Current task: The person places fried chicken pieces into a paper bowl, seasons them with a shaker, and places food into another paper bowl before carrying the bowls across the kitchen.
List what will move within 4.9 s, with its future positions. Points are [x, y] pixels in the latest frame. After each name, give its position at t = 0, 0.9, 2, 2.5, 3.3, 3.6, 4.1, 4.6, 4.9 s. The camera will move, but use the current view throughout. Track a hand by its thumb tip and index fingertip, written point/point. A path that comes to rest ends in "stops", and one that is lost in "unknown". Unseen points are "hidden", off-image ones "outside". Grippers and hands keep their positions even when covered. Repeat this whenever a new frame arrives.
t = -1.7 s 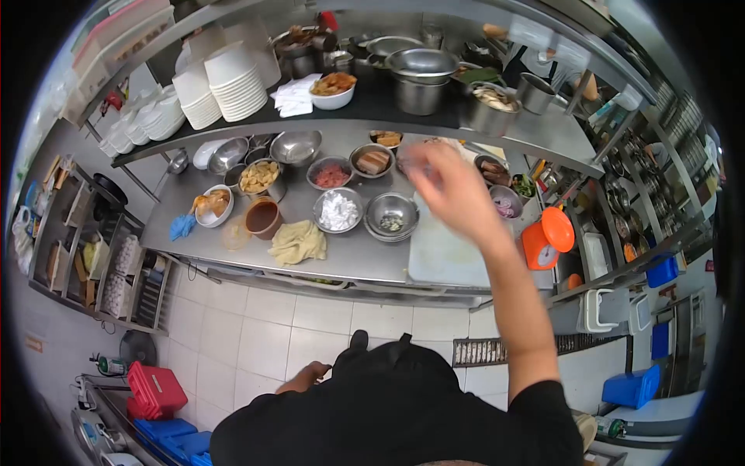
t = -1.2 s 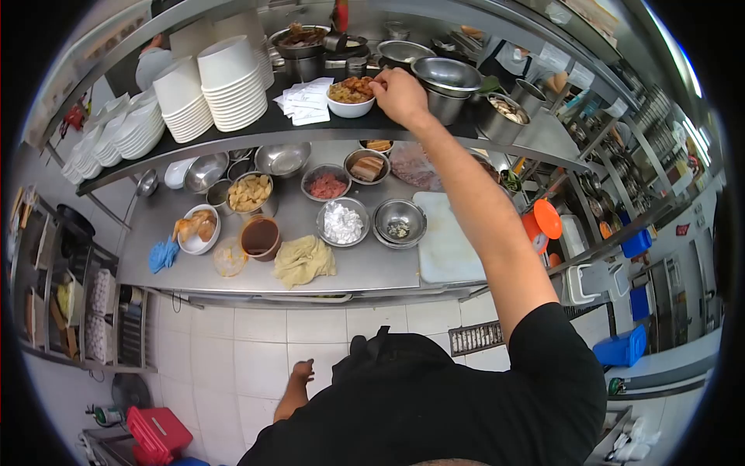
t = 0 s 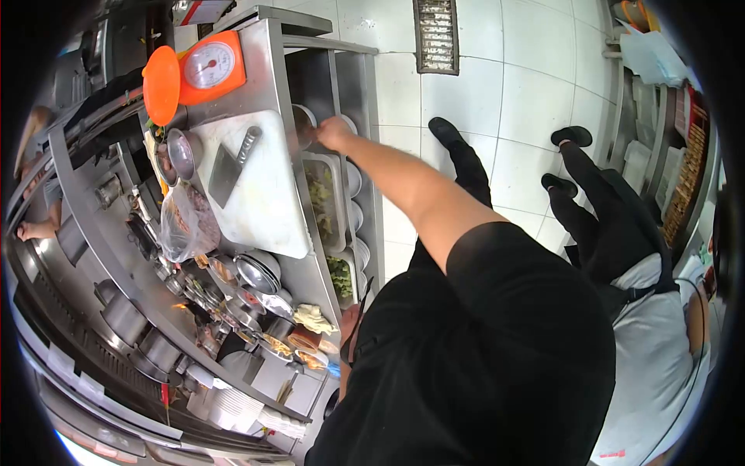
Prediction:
empty steel bowl: [295, 373] [295, 373] [295, 373] [295, 373] [302, 370] [315, 390] [340, 371] [321, 336] [308, 311]
left hand: [359, 309]/[360, 308] [397, 304]/[382, 301] [448, 327]/[451, 325] [350, 383]/[352, 383] [304, 371]/[304, 365] [324, 392]/[325, 386] [340, 369]/[342, 362] [328, 334]/[330, 326] [315, 310]/[319, 304]
right hand: [316, 135]/[321, 135] [411, 200]/[411, 184] [321, 330]/[316, 323] [314, 329]/[303, 331] [326, 342]/[308, 340] [368, 332]/[358, 326] [385, 298]/[384, 288] [268, 295]/[279, 281] [258, 267]/[259, 254]

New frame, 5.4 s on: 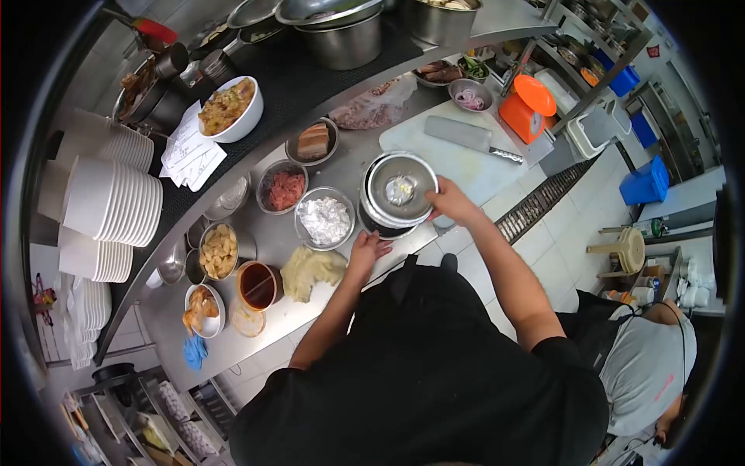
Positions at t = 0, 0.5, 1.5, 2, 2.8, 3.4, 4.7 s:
nested steel bowls with chopped garlic: [400, 189] [386, 200] stops
left hand: [376, 231]/[379, 233] [361, 260]/[356, 266] [353, 254]/[351, 262] stops
right hand: [425, 193]/[419, 186] [447, 176]/[453, 182] [459, 188]/[462, 189] stops

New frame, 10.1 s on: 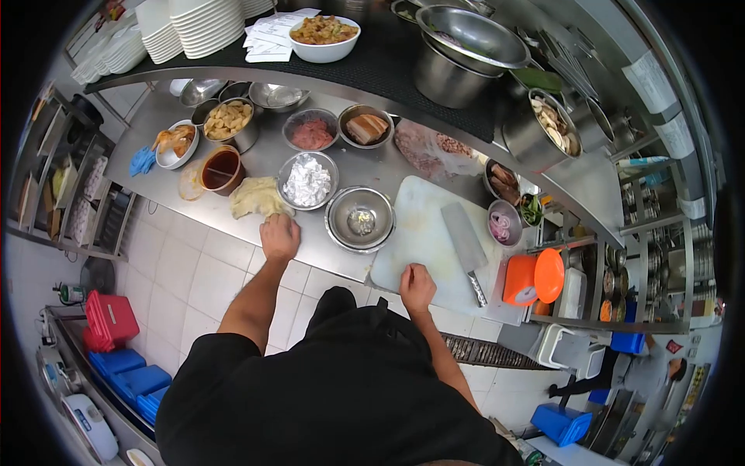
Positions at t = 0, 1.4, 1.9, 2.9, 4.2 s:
blue spoon: hidden [229, 89] [239, 97] hidden [368, 115]
left hand: [293, 223]/[288, 224] [286, 236]/[284, 230] [258, 221]/[257, 210] stops
right hand: [409, 268]/[410, 268] [241, 82]/[241, 82] [244, 84]/[244, 83] [296, 74]/[296, 78] [382, 117]/[391, 114]

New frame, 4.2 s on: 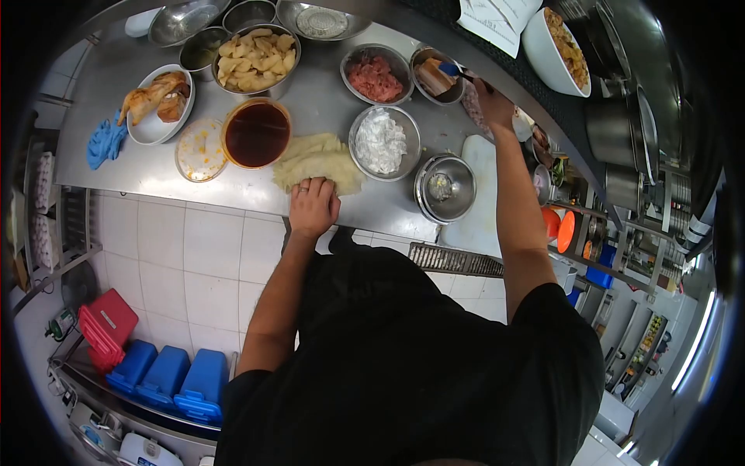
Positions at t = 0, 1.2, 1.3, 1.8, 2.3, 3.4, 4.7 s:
blue spoon: [453, 71] [437, 55] hidden hidden hidden [466, 60] [465, 58]
right hand: [475, 81]/[480, 78] [461, 52]/[466, 46] [439, 33]/[445, 22] [252, 13]/[261, 8] [344, 2]/[340, 8] [484, 64]/[489, 68] [488, 61]/[491, 56]

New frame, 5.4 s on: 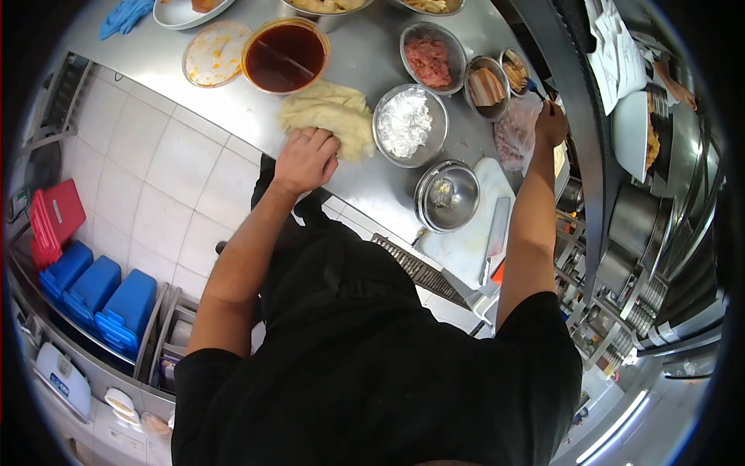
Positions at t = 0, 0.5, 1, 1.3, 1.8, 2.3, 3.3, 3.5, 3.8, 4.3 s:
blue spoon: [534, 89] [536, 80] [542, 85] outside outside hidden hidden hidden hidden hidden
left hand: [332, 155]/[334, 144] [330, 157]/[332, 145] [330, 160]/[331, 147] [329, 158]/[328, 148] [330, 159]/[330, 147] [318, 165]/[322, 156] unknown
right hand: [544, 96]/[549, 95] [546, 89]/[551, 92] [551, 92]/[558, 98] [503, 19]/[512, 17] outside [463, 8]/[469, 11] outside outside/[475, 1] outside/[477, 1] [493, 6]/[483, 4]

